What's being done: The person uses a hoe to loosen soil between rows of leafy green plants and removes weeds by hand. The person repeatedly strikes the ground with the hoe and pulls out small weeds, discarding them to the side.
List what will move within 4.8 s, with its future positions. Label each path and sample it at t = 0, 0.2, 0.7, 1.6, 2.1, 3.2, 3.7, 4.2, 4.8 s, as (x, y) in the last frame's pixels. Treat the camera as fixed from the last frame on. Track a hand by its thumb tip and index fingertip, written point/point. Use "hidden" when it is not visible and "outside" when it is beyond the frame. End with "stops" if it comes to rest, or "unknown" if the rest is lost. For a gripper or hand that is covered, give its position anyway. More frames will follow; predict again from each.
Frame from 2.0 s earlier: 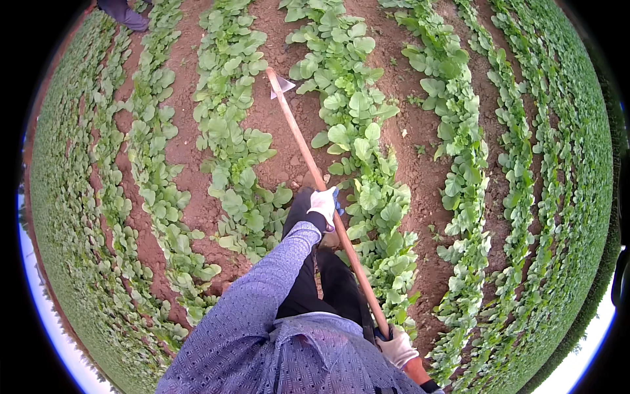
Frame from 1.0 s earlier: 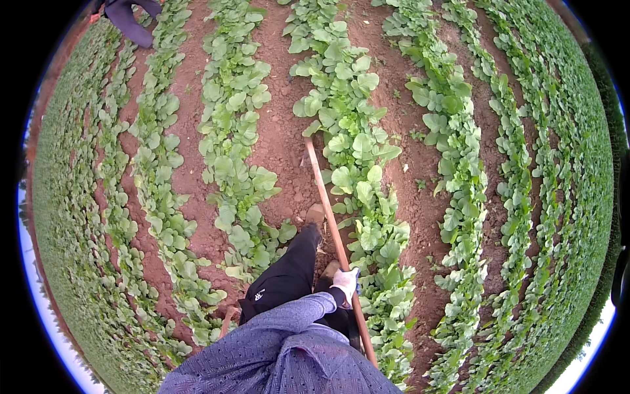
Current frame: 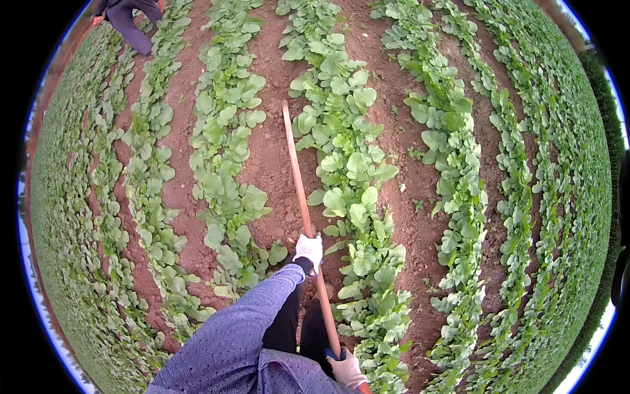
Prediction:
wooden-handled hoe: (308, 230) (320, 280) (321, 281) (316, 161) (300, 133) (290, 104) (292, 106) (293, 106) (296, 112)
left hand: (323, 239)/(315, 242) (334, 294)/(329, 298) (347, 313)/(349, 316) (329, 169)/(327, 181) (310, 127)/(313, 132) (307, 111)/(313, 113) (307, 109)/(309, 111) (307, 109)/(307, 111) (308, 116)/(309, 118)
right hand: (327, 358)/(336, 353) (350, 393)/(355, 388) (366, 389)/(374, 382) (341, 274)/(350, 273) (348, 190)/(349, 198) (308, 69)/(306, 73) (361, 76)/(365, 80) (383, 71)/(382, 73) (356, 146)/(358, 155)

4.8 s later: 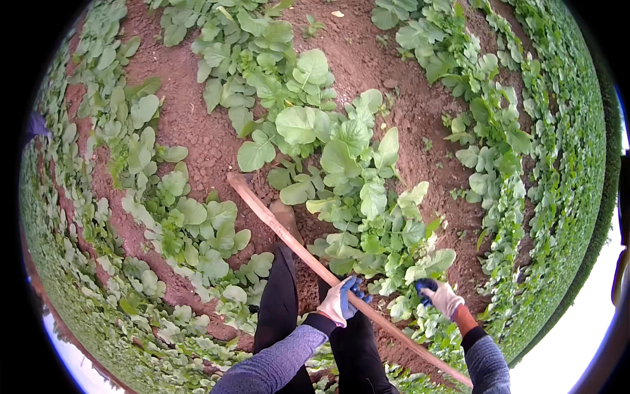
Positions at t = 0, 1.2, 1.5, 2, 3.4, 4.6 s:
wooden-handled hoe: (325, 274) (155, 168) (237, 254) (265, 271) (309, 280) hidden
left hand: (347, 277)/(350, 280) (187, 147)/(188, 159) (298, 278)/(290, 285) (295, 268)/(303, 276) (362, 316)/(373, 315) (100, 27)/(98, 36)
right hand: (419, 288)/(420, 285) (235, 271)/(245, 270) (360, 380)/(365, 372) outside outside (61, 311)/(104, 277)

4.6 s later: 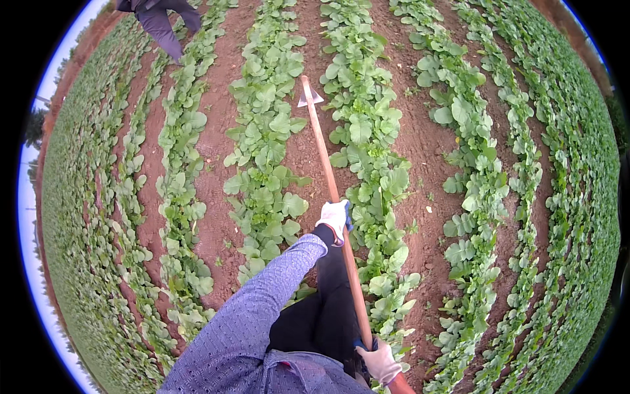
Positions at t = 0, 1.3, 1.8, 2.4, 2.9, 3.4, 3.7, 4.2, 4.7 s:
wooden-handled hoe: (335, 200) (315, 103) (328, 194) (328, 183) (330, 183) (325, 180) (319, 178) (329, 176) (325, 173)
small green weed: hidden (409, 208) (409, 208) (406, 226) (405, 202) (329, 184) (329, 184) (329, 184) hidden
left hand: (345, 199)/(343, 209) (328, 115)/(327, 119) (342, 209)/(342, 214) (338, 192)/(340, 195) (343, 193)/(344, 196) (337, 196)/(340, 199) (335, 201)/(339, 204) (351, 188)/(354, 193) (346, 174)/(347, 180)
right hand: (355, 346)/(364, 341) (325, 213)/(333, 218) (358, 338)/(363, 340) (404, 230)/(407, 235) (404, 207)/(397, 211) (351, 187)/(343, 188) (339, 185)/(333, 189) (375, 270)/(379, 272) (354, 312)/(356, 311)

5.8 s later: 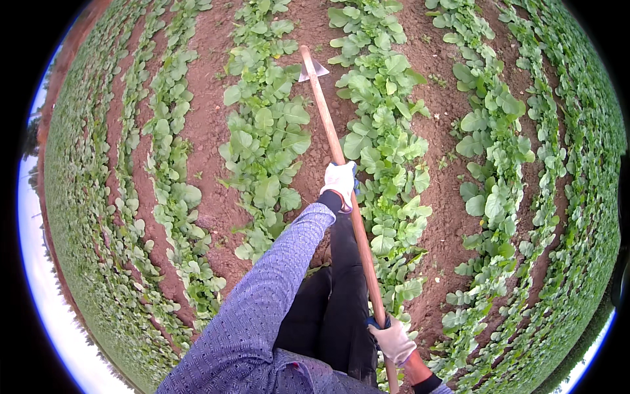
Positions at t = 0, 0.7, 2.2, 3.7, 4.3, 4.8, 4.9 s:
wooden-handled hoe: (343, 172) (358, 174) (332, 171) (333, 172) (332, 169) (340, 166) (337, 164)
left hand: (352, 165)/(348, 173) (379, 178)/(375, 183) (348, 189)/(352, 193) (355, 202)/(361, 198) (352, 191)/(357, 196) (354, 186)/(357, 189) (351, 184)/(355, 187)
right hand: (368, 328)/(376, 324) (406, 334)/(411, 330) (421, 165)/(421, 172) (391, 98)/(396, 101) (430, 163)/(429, 163) (403, 167)/(403, 171) (405, 161)/(403, 165)

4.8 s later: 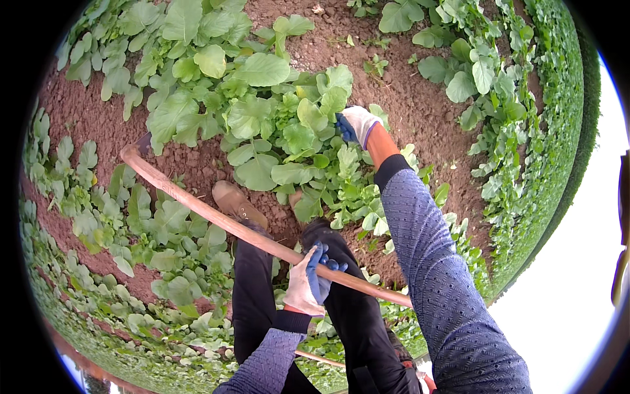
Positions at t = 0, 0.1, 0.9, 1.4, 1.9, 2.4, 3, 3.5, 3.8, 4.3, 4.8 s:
wooden-handled hoe: (271, 247) (266, 248) (108, 179) (104, 224) (276, 273) (32, 203) (80, 291) hidden hidden hidden hidden
left hand: (311, 251)/(317, 250) (305, 253)/(312, 249) (104, 171)/(114, 182) (111, 204)/(123, 218) (325, 280)/(333, 287) (40, 163)/(48, 172) (161, 332)/(186, 347) (41, 212)/(55, 239) unknown
right hand: (330, 120)/(335, 125) (326, 113)/(329, 120) (402, 314)/(412, 302) (417, 352)/(435, 337) (471, 354)/(474, 342) (282, 378)/(303, 351) outside outside unknown

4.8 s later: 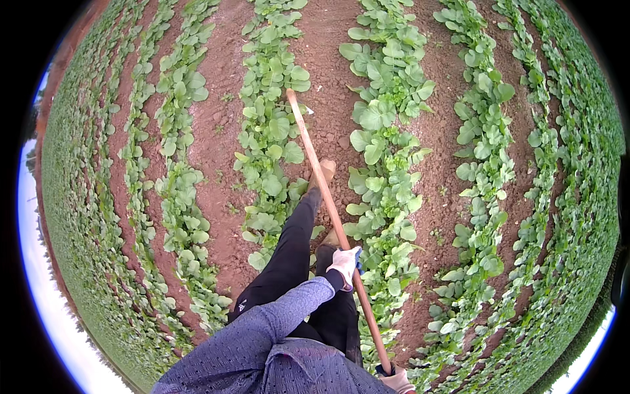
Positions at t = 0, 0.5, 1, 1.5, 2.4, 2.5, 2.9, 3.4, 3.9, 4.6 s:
wooden-handled hoe: (337, 225) (349, 129) (342, 166) (330, 64) (357, 196) (356, 186) (344, 63) (362, 31) (380, 50) (334, 15)
left hand: (360, 249)/(360, 253) (365, 141)/(361, 149) (368, 187)/(362, 193) (337, 79)/(331, 84) (370, 228)/(367, 235) (371, 214)/(368, 221) (355, 76)/(352, 83) (374, 48)/(371, 54) (398, 80)/(391, 85) (358, 30)/(354, 35)
right hand: (378, 373)/(383, 367) (365, 308)/(372, 305) (361, 349)/(366, 341) (318, 177)/(322, 180) (357, 367)/(363, 360) (356, 356)/(365, 349) (342, 203)/(355, 209) (365, 163)/(380, 167) (396, 211)/(405, 220) (404, 97)/(407, 110)

